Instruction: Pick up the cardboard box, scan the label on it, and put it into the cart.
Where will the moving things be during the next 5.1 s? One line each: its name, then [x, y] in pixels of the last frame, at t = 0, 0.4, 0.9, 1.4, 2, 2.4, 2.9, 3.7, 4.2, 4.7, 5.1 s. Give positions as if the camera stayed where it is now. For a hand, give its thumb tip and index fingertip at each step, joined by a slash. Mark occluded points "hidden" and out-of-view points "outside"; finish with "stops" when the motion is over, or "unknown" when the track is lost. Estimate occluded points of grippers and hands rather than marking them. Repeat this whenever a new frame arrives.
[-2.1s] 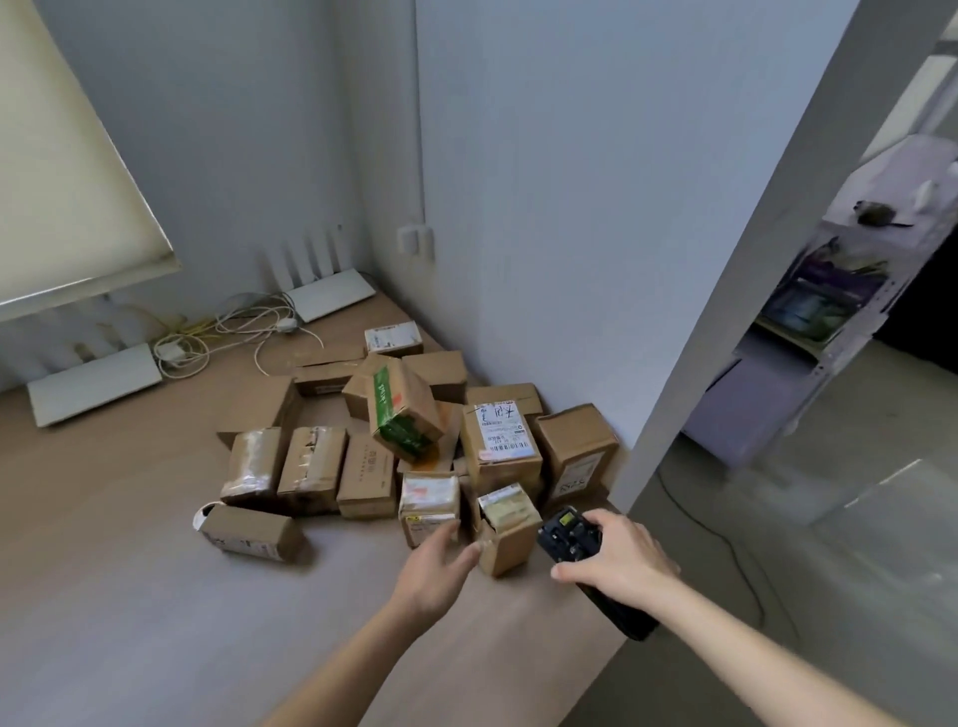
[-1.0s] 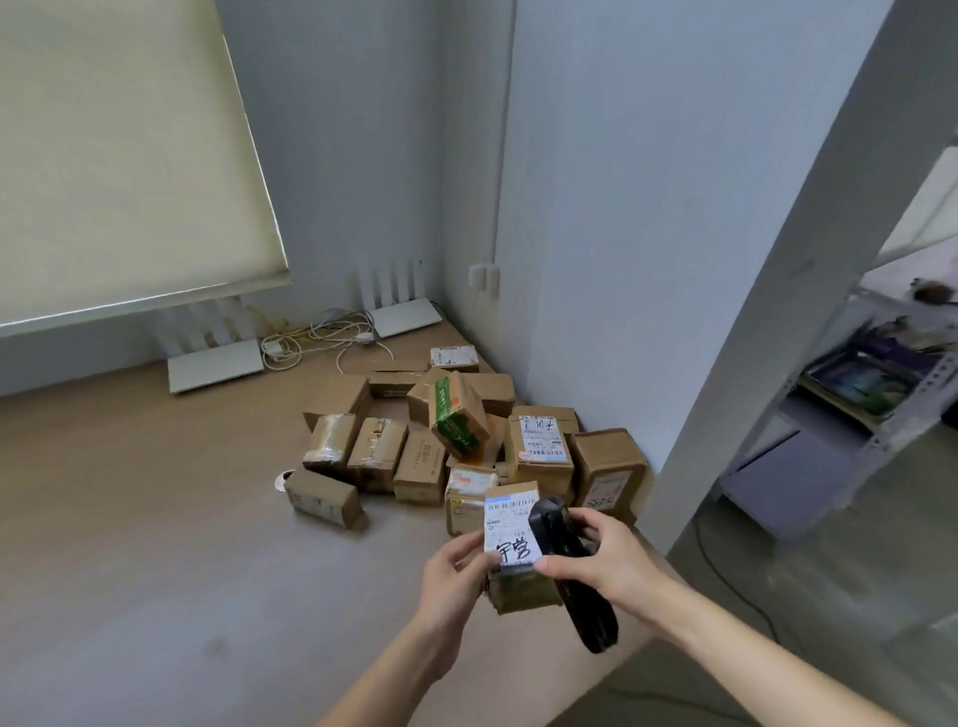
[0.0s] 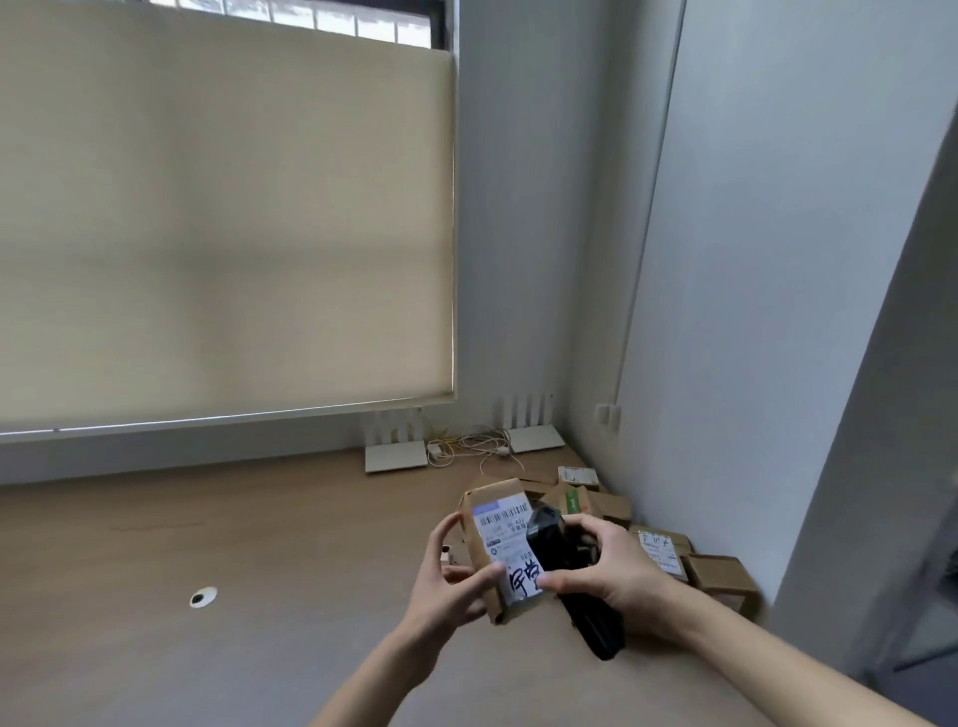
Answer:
black handheld barcode scanner: [575, 582] [551, 586] [530, 594] [506, 597] [233, 674] outside hidden hidden hidden outside outside
small cardboard box with blue-marked label: [503, 550] [467, 567] [403, 563] [375, 575] [64, 671] outside hidden hidden hidden hidden hidden
left hand: [510, 571]/[466, 515] [465, 569]/[427, 517] [405, 574]/[363, 519] [379, 580]/[330, 526] [80, 678]/outside outside unknown
right hand: [540, 596]/[549, 534] [515, 610]/[515, 541] [487, 622]/[492, 559] [468, 626]/[473, 570] [168, 718]/[192, 652] outside unknown

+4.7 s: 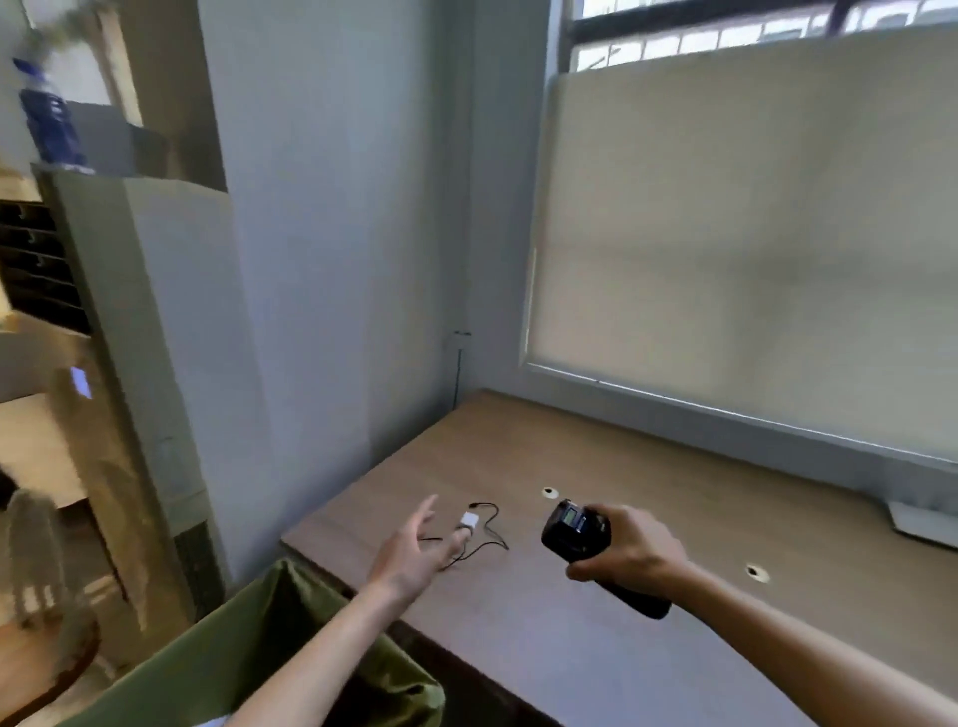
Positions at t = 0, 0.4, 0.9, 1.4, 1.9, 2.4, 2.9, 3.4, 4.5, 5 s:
black handheld barcode scanner: [602, 558] outside hidden outside outside outside outside outside outside outside
left hand: [473, 529]/[438, 494] outside/[948, 557] outside outside outside outside outside outside outside outside
right hand: [571, 575]/[573, 526] outside outside outside outside outside outside outside outside outside

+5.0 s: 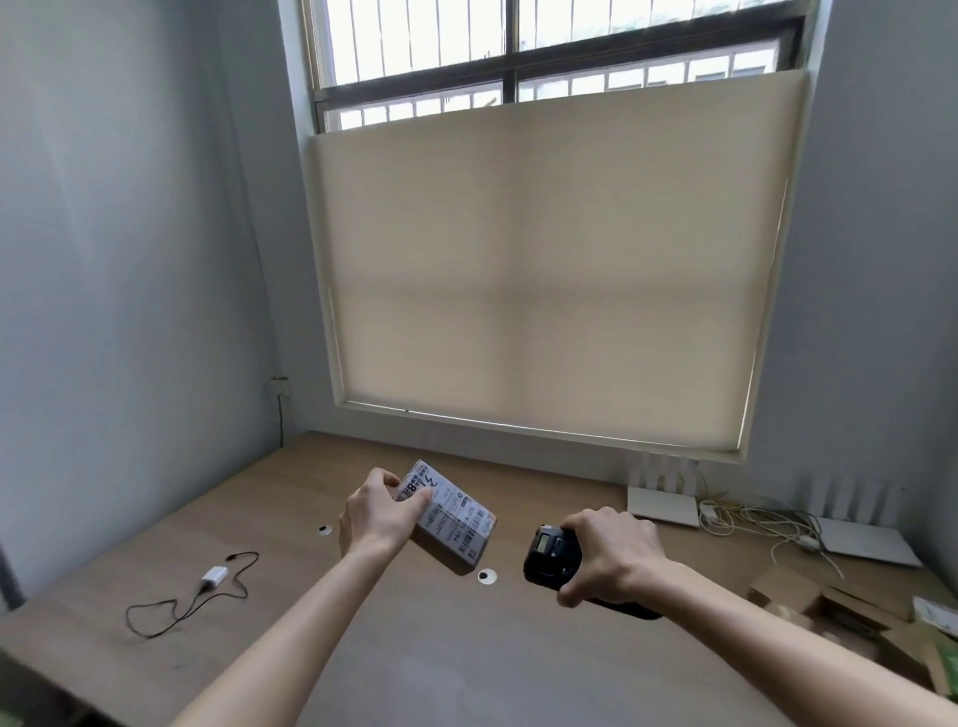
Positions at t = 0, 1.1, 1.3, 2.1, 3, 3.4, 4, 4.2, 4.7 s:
black handheld barcode scanner: [587, 571] outside outside outside [111, 673] outside hidden hidden outside
small narrow cardboard box: [446, 517] outside outside outside hidden hidden hidden hidden hidden
left hand: [431, 484]/[401, 483] outside outside outside [50, 595]/[89, 586] [389, 718]/[411, 688] outside outside outside
right hand: [558, 595]/[571, 551] outside outside outside [62, 673]/[132, 631] outside outside outside outside

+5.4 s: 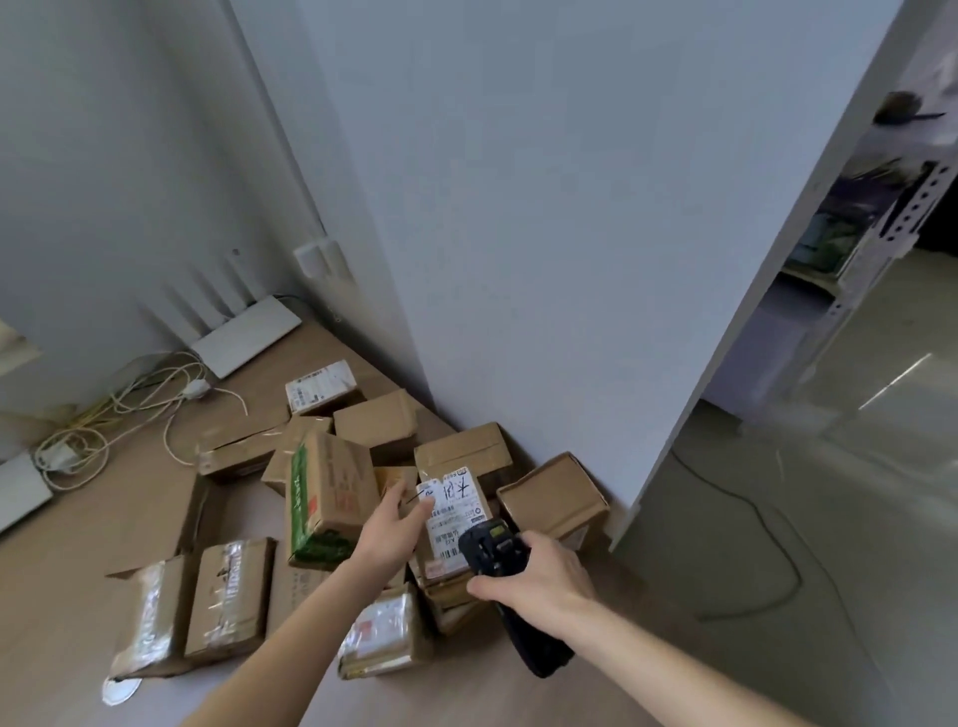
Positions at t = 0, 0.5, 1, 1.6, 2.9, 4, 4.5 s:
black handheld barcode scanner: [515, 597] [514, 592] outside hidden hidden hidden hidden
taped cardboard box with large white label: [451, 528] [438, 533] outside hidden hidden hidden hidden
left hand: [428, 495]/[399, 476] [399, 507]/[382, 492] outside unknown
right hand: [465, 586]/[500, 557] [465, 572]/[493, 557] outside unknown

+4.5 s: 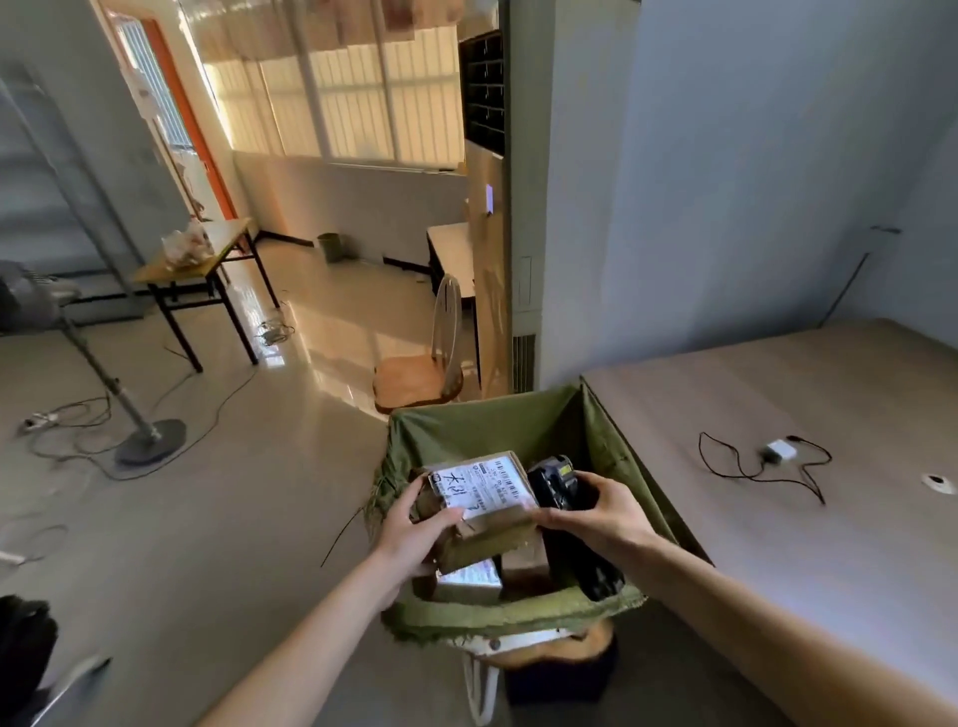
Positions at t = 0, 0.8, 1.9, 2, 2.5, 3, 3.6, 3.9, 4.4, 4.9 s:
black handheld barcode scanner: [575, 526] [636, 505] hidden hidden hidden hidden hidden hidden hidden hidden
taped cardboard box with large white label: [479, 507] [510, 532] hidden hidden hidden hidden hidden hidden hidden hidden
left hand: [463, 510]/[431, 476] [528, 468]/[521, 454] unknown
right hand: [525, 521]/[550, 492] [591, 495]/[625, 469] unknown

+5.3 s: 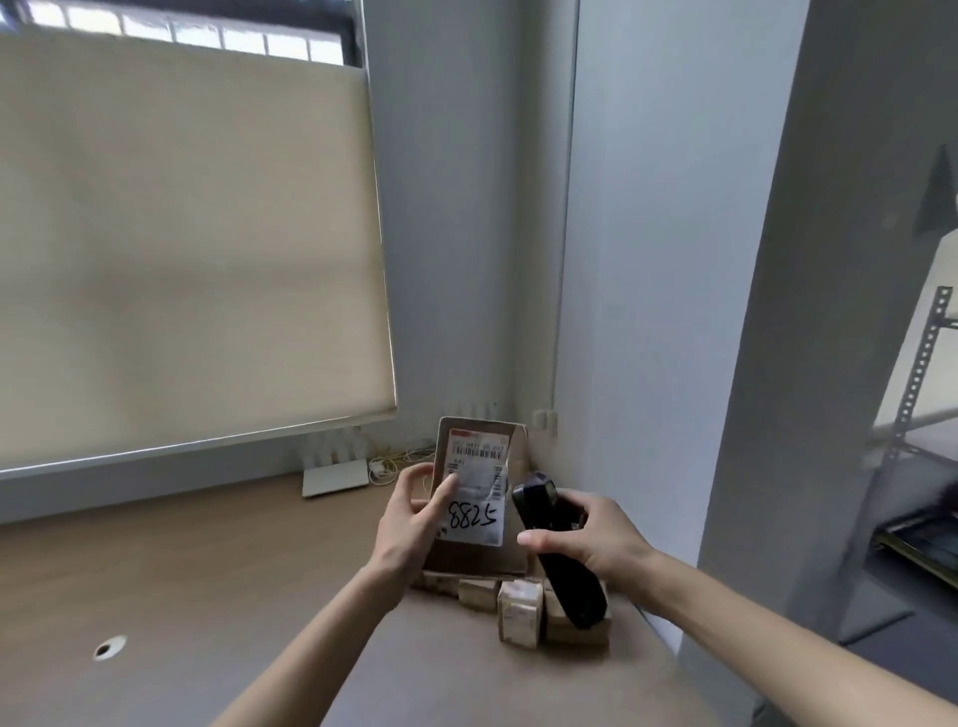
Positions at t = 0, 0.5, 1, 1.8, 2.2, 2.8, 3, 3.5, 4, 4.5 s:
black handheld barcode scanner: [558, 550] [529, 569] [537, 567] [558, 580] [564, 590] [569, 574] [567, 573] [523, 581] outside hidden
cardboard box marked 8825: [479, 496] [453, 520] [426, 528] [447, 520] [448, 522] [421, 545] [408, 546] [350, 571] outside hidden
left hand: [463, 476]/[443, 468] [429, 539]/[416, 505] [384, 511]/[352, 522] [412, 527]/[381, 524] [413, 534]/[386, 510] [382, 532]/[356, 503] [370, 535]/[343, 506] [303, 574]/[272, 540] outside unknown
right hand: [522, 544]/[527, 512] [489, 568]/[496, 521] [498, 571]/[501, 521] [523, 590]/[528, 530] [528, 612]/[526, 550] [557, 603]/[553, 551] [554, 607]/[547, 554] [505, 619]/[493, 554] outside unknown

